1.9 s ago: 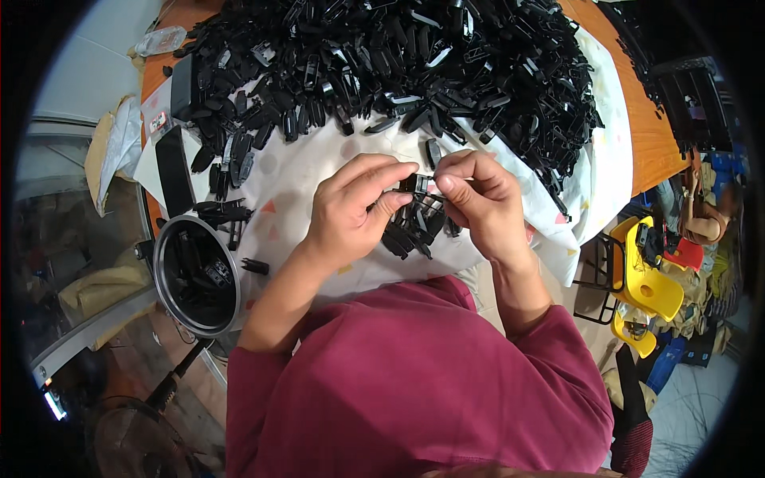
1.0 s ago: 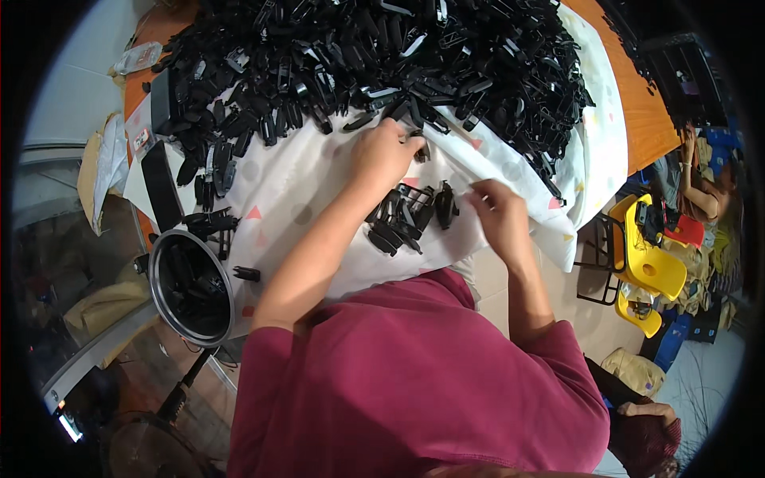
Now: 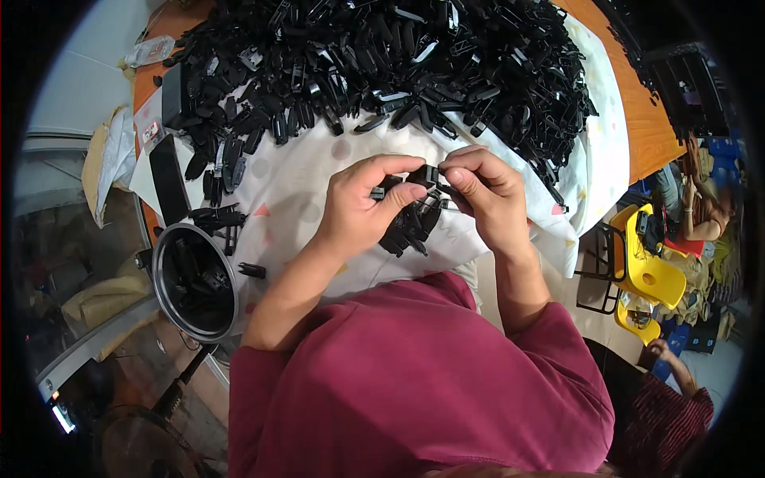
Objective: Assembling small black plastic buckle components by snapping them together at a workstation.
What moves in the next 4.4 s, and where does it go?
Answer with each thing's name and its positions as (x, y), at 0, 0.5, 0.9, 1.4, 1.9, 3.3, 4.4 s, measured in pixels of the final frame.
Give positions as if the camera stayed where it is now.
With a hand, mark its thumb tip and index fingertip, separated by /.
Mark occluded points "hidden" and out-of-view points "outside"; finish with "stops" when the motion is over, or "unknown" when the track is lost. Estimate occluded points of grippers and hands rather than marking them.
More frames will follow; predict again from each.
black plastic buckle: (423, 179) (417, 173) (204, 250) hidden hidden hidden hidden
black plastic buckle insert: hidden hidden (459, 180) (464, 167) (444, 160) (401, 194) hidden
black plastic buckle: hidden hidden hidden hidden (421, 155) (392, 188) hidden
left hand: (420, 187)/(415, 163) (399, 176)/(403, 159) (220, 238)/(210, 223) (385, 140)/(379, 133) (421, 169)/(414, 143) (380, 183)/(392, 172) (418, 176)/(416, 145)
right hand: (450, 171)/(443, 169) (423, 191)/(429, 167) (456, 180)/(461, 168) (461, 174)/(467, 167) (447, 174)/(446, 145) (410, 205)/(413, 188) (426, 158)/(432, 113)

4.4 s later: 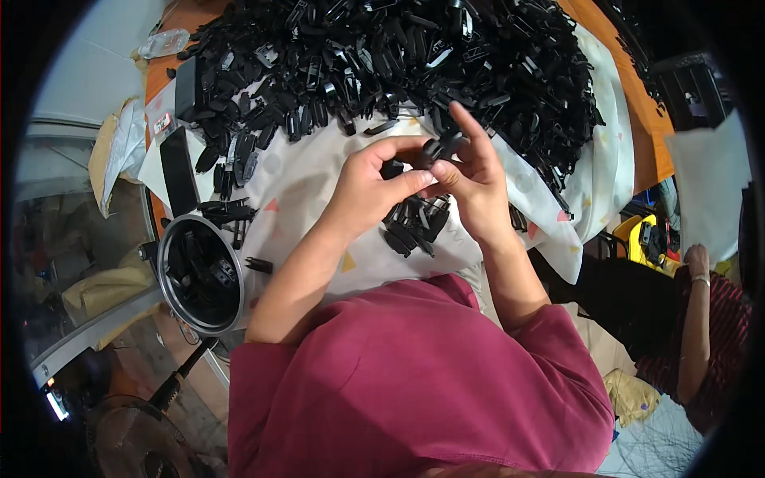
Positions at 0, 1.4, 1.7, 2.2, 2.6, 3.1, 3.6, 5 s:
black plastic buckle: (438, 148) (407, 185) (419, 192) hidden hidden hidden hidden hidden
black plastic buckle: hidden hidden hidden hidden (398, 161) (383, 196) (387, 199) (402, 200)
black plastic buckle insert: hidden hidden hidden hidden (444, 136) (434, 172) (446, 168) (424, 206)
left hand: (429, 178)/(429, 147) (415, 196)/(414, 170) (407, 180)/(420, 177) (425, 123)/(434, 112) (394, 173)/(397, 160) (380, 211)/(373, 198) (377, 212)/(379, 196) (411, 223)/(395, 191)
right hand: (439, 160)/(445, 117) (426, 202)/(421, 178) (423, 208)/(422, 190) (454, 137)/(458, 121) (456, 157)/(454, 148) (446, 181)/(449, 171) (438, 182)/(445, 176) (440, 214)/(425, 181)

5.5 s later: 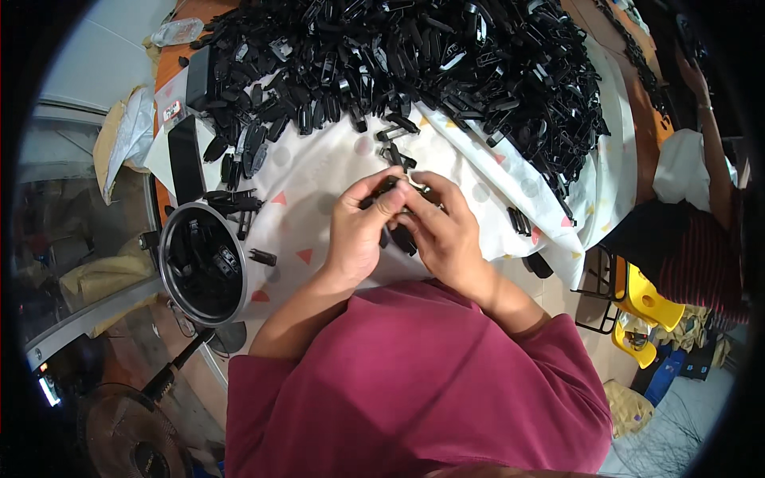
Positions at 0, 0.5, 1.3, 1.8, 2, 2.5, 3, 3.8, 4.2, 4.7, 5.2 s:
black plastic buckle: (387, 188) (199, 250) hidden hidden hidden hidden hidden hidden hidden hidden hidden
black plastic buckle: hidden hidden (320, 139) (349, 156) (352, 161) (372, 175) (336, 168) (313, 159) (332, 179) (336, 182) (339, 184)
black plastic buckle: hidden hidden hidden (384, 127) (384, 127) (384, 127) (384, 127) (356, 143) (368, 156) (377, 171) (354, 149)
left hand: (396, 192)/(400, 173) (212, 237)/(198, 230) (328, 148)/(316, 133) (357, 178)/(348, 141) (358, 180)/(347, 145) (372, 188)/(365, 157) (319, 148)/(325, 143) (359, 158)/(340, 132) (374, 177)/(362, 140) (371, 165)/(380, 149) (332, 139)/(345, 133)
right hand: (410, 211)/(410, 177) (399, 171)/(404, 148) (401, 142)/(394, 123) (379, 168)/(366, 151) (392, 166)/(374, 144) (406, 190)/(385, 163) (375, 166)/(374, 149) (374, 153)/(368, 126) (402, 163)/(386, 139) (400, 186)/(398, 161) (364, 155)/(374, 137)

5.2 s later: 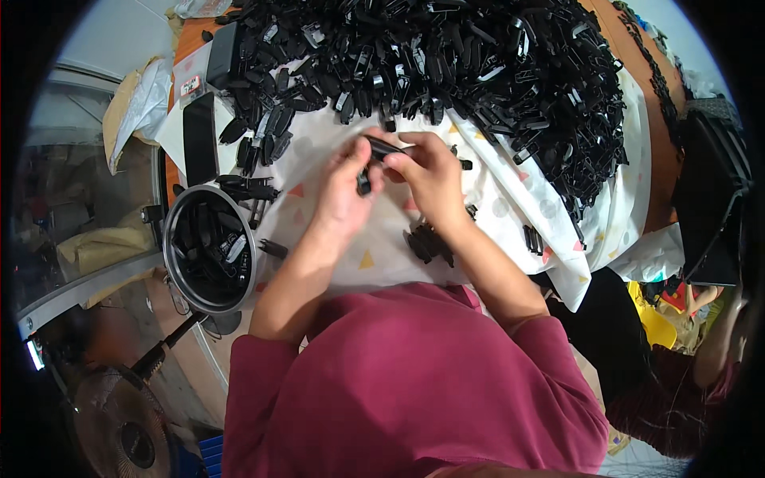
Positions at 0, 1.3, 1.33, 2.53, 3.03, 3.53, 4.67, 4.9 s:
black plastic buckle: hidden (399, 171) (400, 171) (216, 221) hidden hidden hidden hidden
black plastic buckle: hidden hidden hidden (339, 154) (339, 154) (344, 159) (422, 216) (390, 243)
black plastic buckle insert: hidden hidden hidden (388, 110) (407, 121) (447, 158) (443, 226) (401, 248)
left hand: (362, 136)/(376, 131) (409, 189)/(397, 150) (409, 191)/(398, 152) (229, 217)/(210, 201) (181, 234)/(168, 224) (341, 166)/(338, 158) (417, 226)/(423, 203) (369, 250)/(379, 232)
right hand: (393, 156)/(404, 139) (427, 186)/(418, 147) (428, 187)/(421, 150) (379, 127)/(395, 109) (418, 134)/(407, 116) (429, 163)/(436, 135) (426, 241)/(431, 216) (392, 264)/(393, 247)

